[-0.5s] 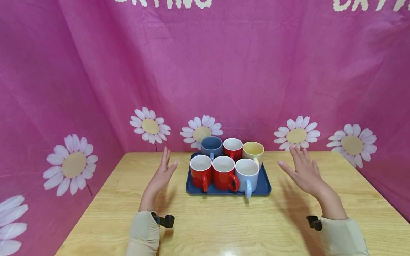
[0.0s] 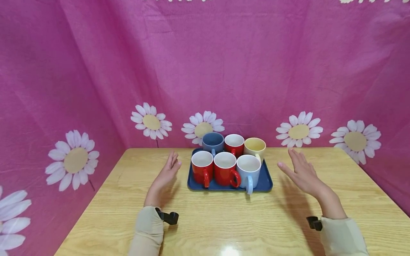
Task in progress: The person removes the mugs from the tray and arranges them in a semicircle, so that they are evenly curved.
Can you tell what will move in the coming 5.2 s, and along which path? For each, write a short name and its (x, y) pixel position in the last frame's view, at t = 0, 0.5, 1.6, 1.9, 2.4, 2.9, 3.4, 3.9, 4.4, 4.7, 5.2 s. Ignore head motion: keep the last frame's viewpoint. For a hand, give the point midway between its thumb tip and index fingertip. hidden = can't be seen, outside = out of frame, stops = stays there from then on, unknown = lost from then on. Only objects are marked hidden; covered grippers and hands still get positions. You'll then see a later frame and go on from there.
left hand: (181, 154) (187, 162) (193, 169) stops
right hand: (282, 154) (277, 161) (262, 175) (259, 178) (255, 182) (250, 183) (247, 183) (246, 182) (247, 178) stops

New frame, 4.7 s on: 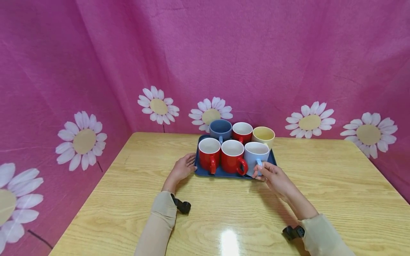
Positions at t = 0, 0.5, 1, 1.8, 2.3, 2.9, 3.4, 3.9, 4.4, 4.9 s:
light blue mug: (256, 159) (256, 158) (262, 160) (265, 175) (263, 179) (261, 182) stops
right hand: (256, 166) (258, 167) (261, 170) (267, 186) (265, 190) (263, 192) (263, 198) stops

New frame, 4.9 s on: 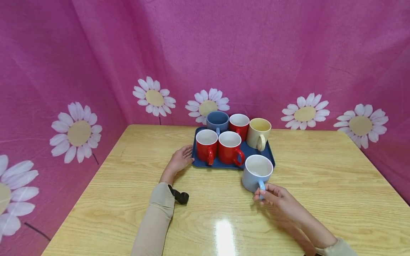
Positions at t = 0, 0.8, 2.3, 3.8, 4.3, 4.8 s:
right hand: (257, 190) (273, 179) (258, 143) (259, 140) (261, 140) (264, 146)

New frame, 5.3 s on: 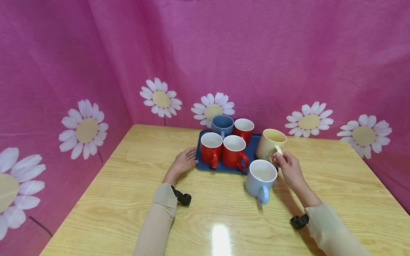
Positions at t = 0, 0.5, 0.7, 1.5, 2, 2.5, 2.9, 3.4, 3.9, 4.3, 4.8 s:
yellow mug: (272, 145) (281, 152) (286, 155) (295, 173) (294, 181) (291, 187) (291, 189) (290, 190) (289, 191) stops
right hand: (273, 153) (283, 161) (288, 165) (298, 185) (299, 195) (298, 200) (297, 204) (295, 207) (292, 210) (290, 212) (289, 213)

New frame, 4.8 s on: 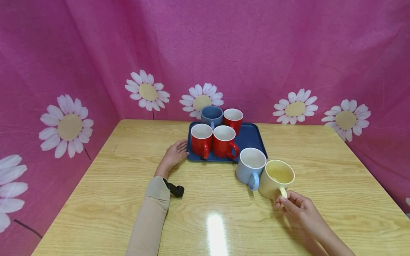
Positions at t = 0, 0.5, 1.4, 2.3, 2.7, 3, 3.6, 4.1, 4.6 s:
right hand: (278, 197) (278, 196) (294, 159) (258, 137) (249, 135) (243, 129) (236, 125) stops

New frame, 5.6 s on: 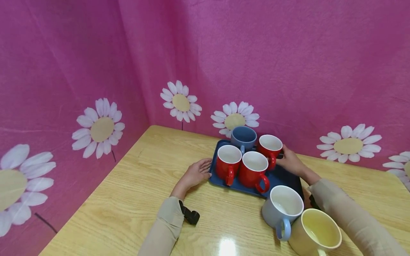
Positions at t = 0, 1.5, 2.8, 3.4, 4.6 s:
right hand: (271, 150) (273, 154) (282, 161) (281, 163) (286, 160)

